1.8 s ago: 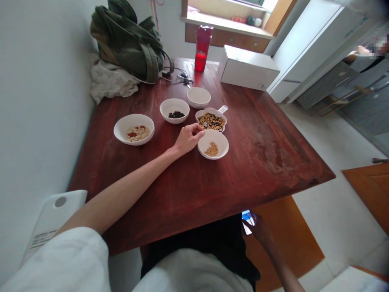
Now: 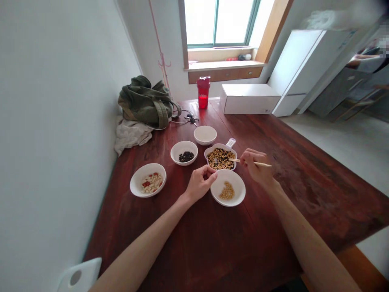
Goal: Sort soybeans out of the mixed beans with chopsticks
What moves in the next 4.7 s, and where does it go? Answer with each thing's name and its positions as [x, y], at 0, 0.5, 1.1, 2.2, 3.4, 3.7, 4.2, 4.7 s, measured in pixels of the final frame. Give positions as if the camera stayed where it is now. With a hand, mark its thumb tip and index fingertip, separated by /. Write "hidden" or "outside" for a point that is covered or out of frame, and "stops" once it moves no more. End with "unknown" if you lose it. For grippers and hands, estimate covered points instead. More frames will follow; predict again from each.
pair of wooden chopsticks: [250, 162] [250, 164] [246, 161] [243, 156] stops
right hand: [245, 152]/[243, 165] [244, 159]/[239, 165] [251, 151]/[240, 160] [251, 146]/[239, 155] [244, 147]/[235, 156] [244, 146]/[236, 156] [246, 146]/[238, 155] [250, 144]/[241, 154]

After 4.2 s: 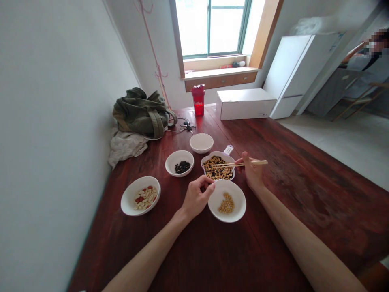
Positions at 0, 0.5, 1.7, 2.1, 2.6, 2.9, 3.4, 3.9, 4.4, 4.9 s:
pair of wooden chopsticks: [241, 164] [242, 163] [245, 164] [245, 166] [248, 164] [248, 166] [244, 168] stops
right hand: [244, 153]/[236, 163] [248, 151]/[240, 162] [245, 153]/[239, 164] [245, 154]/[238, 166] [252, 152]/[243, 165] [258, 154]/[243, 169] [248, 158]/[240, 172] [249, 156]/[240, 170] [249, 154]/[239, 170] [246, 156]/[236, 168]

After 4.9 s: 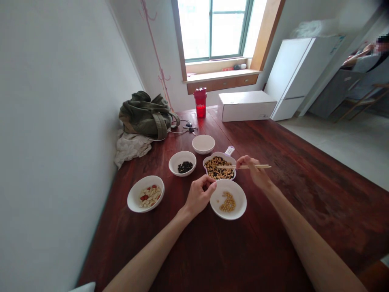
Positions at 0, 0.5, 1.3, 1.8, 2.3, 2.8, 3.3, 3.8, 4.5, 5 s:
pair of wooden chopsticks: [244, 166] [243, 166] [234, 167] [239, 163] [180, 180] [237, 166] [238, 168] [239, 170] [246, 166] [239, 168]
right hand: [246, 156]/[237, 168] [248, 155]/[235, 165] [242, 158]/[231, 169] [251, 150]/[234, 162] [185, 162]/[182, 178] [247, 154]/[234, 167] [238, 160]/[234, 170] [242, 160]/[235, 171] [250, 157]/[238, 167] [237, 161]/[232, 169]

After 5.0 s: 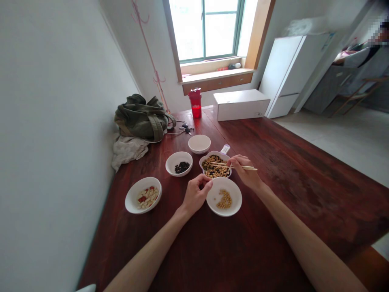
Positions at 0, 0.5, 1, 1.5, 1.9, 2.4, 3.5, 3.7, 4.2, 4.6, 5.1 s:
pair of wooden chopsticks: [234, 166] [233, 165] [229, 167] [234, 166] [233, 168] [232, 168] [237, 161] [201, 163] [225, 149] [221, 154] [221, 156]
right hand: [232, 160]/[227, 168] [234, 157]/[228, 166] [228, 161]/[225, 168] [241, 154]/[229, 167] [243, 154]/[229, 169] [240, 155]/[229, 169] [248, 146]/[233, 160] [210, 146]/[198, 165] [228, 129]/[220, 151] [220, 139]/[219, 155] [216, 146]/[217, 159]

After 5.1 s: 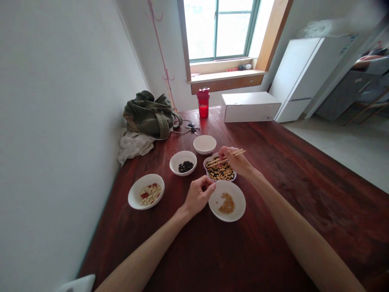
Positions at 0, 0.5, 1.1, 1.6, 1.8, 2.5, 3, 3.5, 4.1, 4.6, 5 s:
pair of wooden chopsticks: [226, 158] [227, 158] [225, 156] [192, 173] [243, 159] [252, 169] [247, 170] [249, 171] [248, 171] [253, 172] [247, 173]
right hand: [222, 148]/[222, 161] [225, 146]/[223, 159] [227, 139]/[217, 156] [194, 161]/[189, 173] [261, 147]/[241, 158] [265, 159]/[250, 169] [259, 159]/[247, 169] [258, 158]/[247, 168] [265, 156]/[254, 170] [270, 155]/[258, 171] [252, 163]/[247, 174]

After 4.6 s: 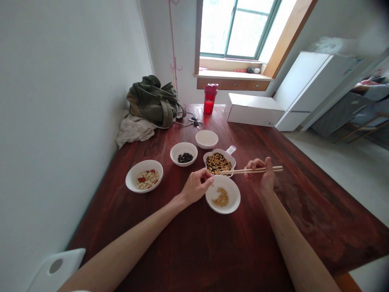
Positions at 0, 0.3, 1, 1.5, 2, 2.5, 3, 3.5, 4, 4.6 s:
left hand: [214, 178]/[212, 182] [214, 178]/[212, 182] [215, 182]/[213, 184] [214, 182]/[211, 184] [215, 182]/[203, 188] stops
right hand: [270, 157]/[255, 170] [252, 161]/[245, 171] [259, 157]/[245, 172] [256, 157]/[243, 172] [259, 157]/[246, 171] [254, 158]/[243, 170] [254, 159]/[243, 172] [253, 159]/[243, 172] [256, 158]/[245, 171] [252, 159]/[243, 172]

